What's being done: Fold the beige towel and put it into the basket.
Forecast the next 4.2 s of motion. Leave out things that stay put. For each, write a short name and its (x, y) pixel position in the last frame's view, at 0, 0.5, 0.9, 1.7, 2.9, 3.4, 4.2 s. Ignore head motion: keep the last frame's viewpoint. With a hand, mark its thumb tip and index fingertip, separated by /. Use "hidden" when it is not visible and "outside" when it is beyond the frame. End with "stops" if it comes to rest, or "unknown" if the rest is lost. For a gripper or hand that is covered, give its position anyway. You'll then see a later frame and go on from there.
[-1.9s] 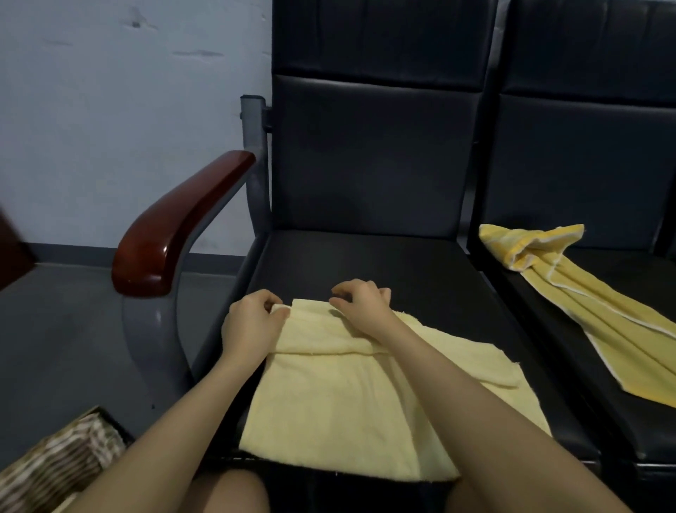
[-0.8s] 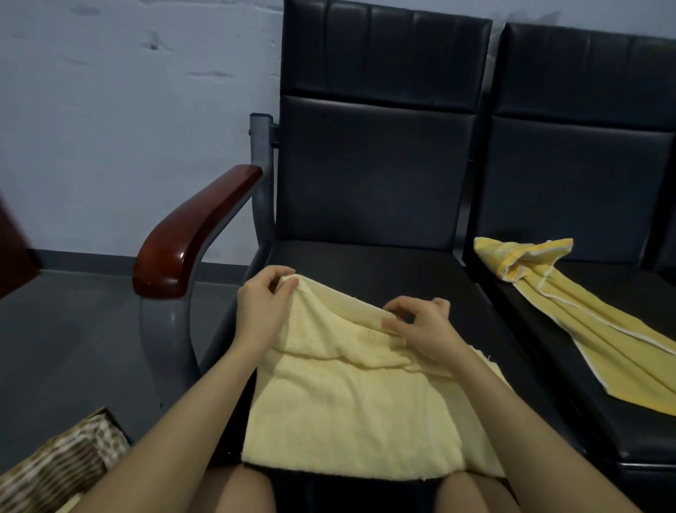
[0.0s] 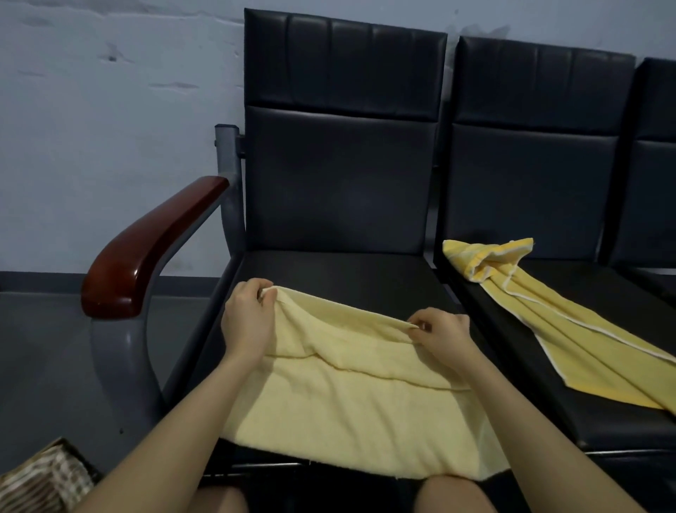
pale beige towel: (357, 386) (366, 386) (372, 393) (390, 395) (424, 391) (407, 378) (401, 264)
left hand: (268, 286)/(270, 284) (276, 286)/(279, 283) (296, 296)/(300, 294) (386, 322)/(395, 312) (434, 294)/(436, 293) (383, 264)/(386, 252) (270, 133)/(271, 130)
right hand: (413, 326)/(404, 326) (432, 312)/(436, 304) (442, 350)/(446, 341) (457, 324)/(458, 323) (455, 313)/(455, 305) (487, 269)/(485, 251) (584, 157)/(562, 152)

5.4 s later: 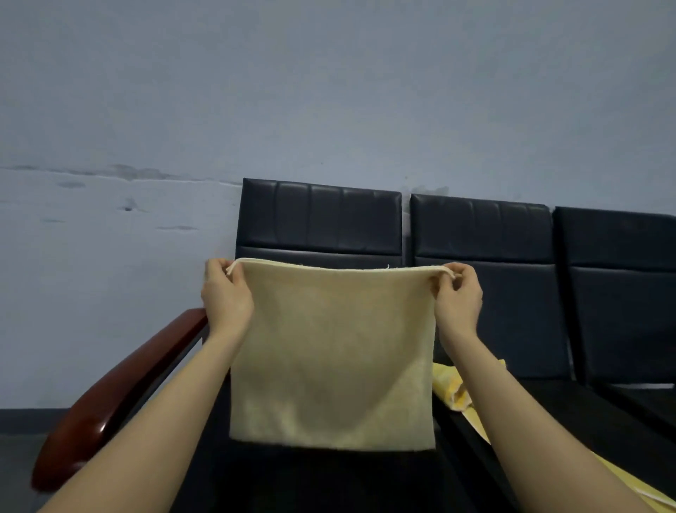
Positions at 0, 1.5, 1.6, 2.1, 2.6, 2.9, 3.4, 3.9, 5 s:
pale beige towel: (334, 358) (323, 474) (322, 475) (320, 485) outside outside outside outside outside
left hand: (233, 263)/(235, 266) (225, 408)/(226, 405) (229, 408)/(228, 403) (300, 462)/(292, 438) outside/(301, 485) (232, 510)/(222, 491) (225, 478)/(233, 453) (304, 465)/(310, 446) (351, 496)/(342, 471)
right hand: (447, 273)/(441, 268) (412, 394)/(404, 388) (402, 396)/(398, 387) (338, 461)/(333, 434) outside/(349, 490) outside/(328, 493) outside/(306, 499) (348, 479)/(342, 469) (402, 454)/(400, 432)

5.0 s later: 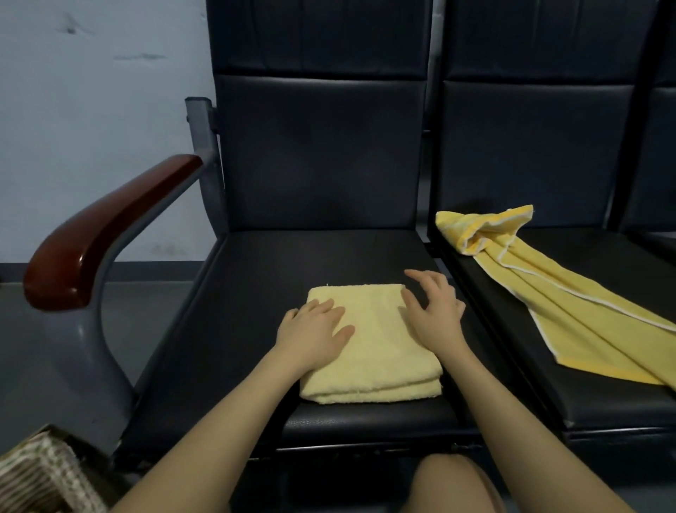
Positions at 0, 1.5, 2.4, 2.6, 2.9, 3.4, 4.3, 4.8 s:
pale beige towel: (368, 342) (359, 330) (359, 312) (361, 303) (369, 305) (366, 318) (353, 333) (305, 326)
left hand: (351, 322)/(344, 304) (324, 374)/(323, 351) (309, 279)/(299, 268) (310, 267)/(298, 256) (351, 291)/(344, 290) (349, 302)/(348, 286) (321, 312)/(317, 294) (266, 298)/(268, 276)
right hand: (405, 289)/(405, 271) (409, 361)/(407, 356) (405, 289)/(410, 273) (403, 274)/(409, 264) (399, 280)/(401, 282) (385, 306)/(374, 294) (384, 320)/(369, 301) (338, 310)/(321, 300)

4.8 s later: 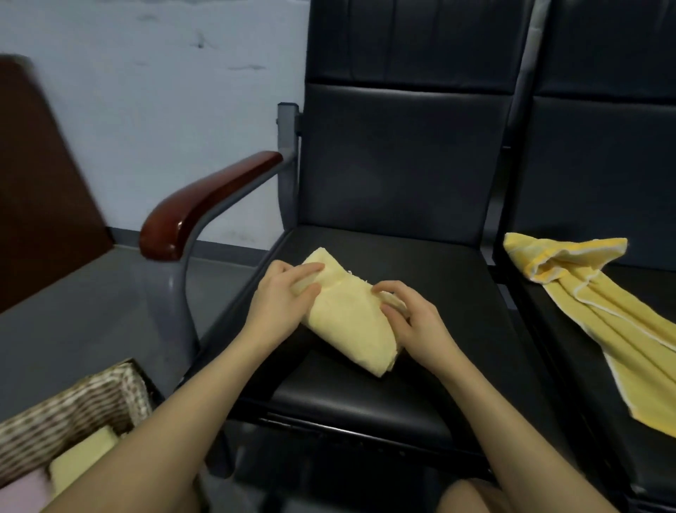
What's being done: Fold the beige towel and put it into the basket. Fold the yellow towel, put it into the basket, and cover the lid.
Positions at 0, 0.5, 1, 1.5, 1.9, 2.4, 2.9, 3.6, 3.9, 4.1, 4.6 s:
pale beige towel: (349, 312) (48, 349) outside outside outside outside hidden hidden hidden hidden hidden
yellow towel with white trim: (613, 323) (613, 323) (613, 323) (613, 323) (613, 323) (613, 323) (613, 323) (613, 323) (669, 367) (657, 376) (651, 369)
left hand: (317, 282)/(322, 262) (31, 323)/(39, 297) outside outside outside (1, 343)/(14, 313) (402, 276)/(407, 256) (565, 307)/(570, 293) (557, 317)/(545, 335) (572, 326)/(563, 327) (567, 320)/(564, 316)
right hand: (383, 307)/(368, 292) (126, 330)/(105, 317) outside outside/(11, 497) (16, 511)/(9, 483) (83, 334)/(90, 322) (457, 290)/(450, 284) (576, 320)/(573, 320) (582, 321)/(573, 314) (595, 331)/(596, 326) (590, 328)/(590, 332)

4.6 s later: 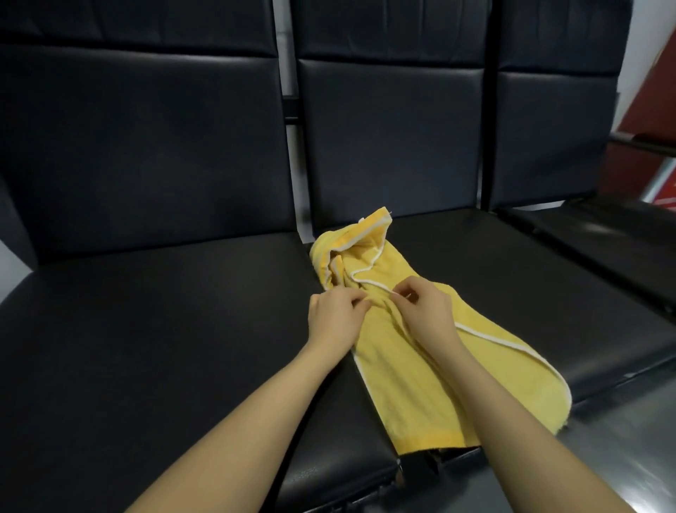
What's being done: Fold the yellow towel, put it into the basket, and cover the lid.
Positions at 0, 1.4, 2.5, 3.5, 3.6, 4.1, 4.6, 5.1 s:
yellow towel with white trim: (423, 338) outside outside outside outside outside outside outside
left hand: (369, 293)/(368, 288) outside unknown
right hand: (390, 292)/(391, 296) (146, 229)/(149, 209) outside (215, 206)/(215, 188) (211, 172)/(216, 148) outside (251, 6)/outside (249, 129)/(253, 132)

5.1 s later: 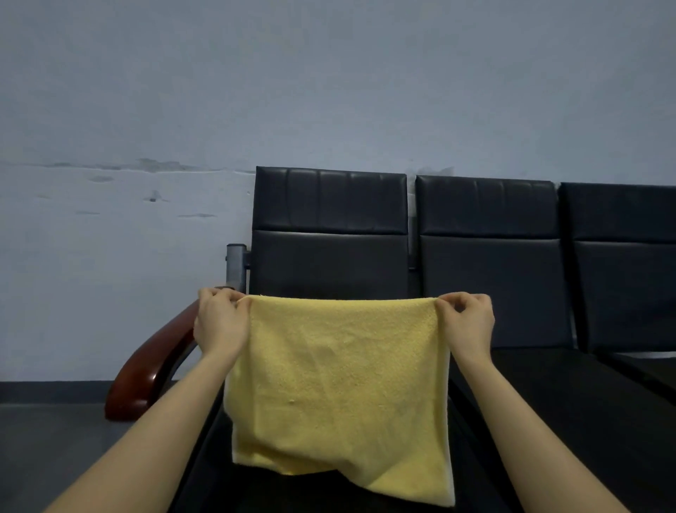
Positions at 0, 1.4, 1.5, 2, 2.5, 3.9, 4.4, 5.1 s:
yellow towel with white trim: (341, 389) (341, 407) (343, 416) (342, 428) (344, 474) (343, 460) (340, 475) (342, 495)
left hand: (243, 296)/(244, 300) (266, 387)/(262, 389) (283, 390)/(273, 386) (312, 423)/(304, 402) (308, 432)/(301, 426) (292, 368)/(290, 354) (251, 386)/(248, 371) (265, 397)/(261, 392)
right hand: (440, 297)/(439, 298) (419, 378)/(416, 377) (409, 383)/(409, 377) (376, 423)/(375, 404) (381, 437)/(379, 425) (398, 371)/(395, 366) (418, 384)/(416, 373) (412, 404)/(413, 401)

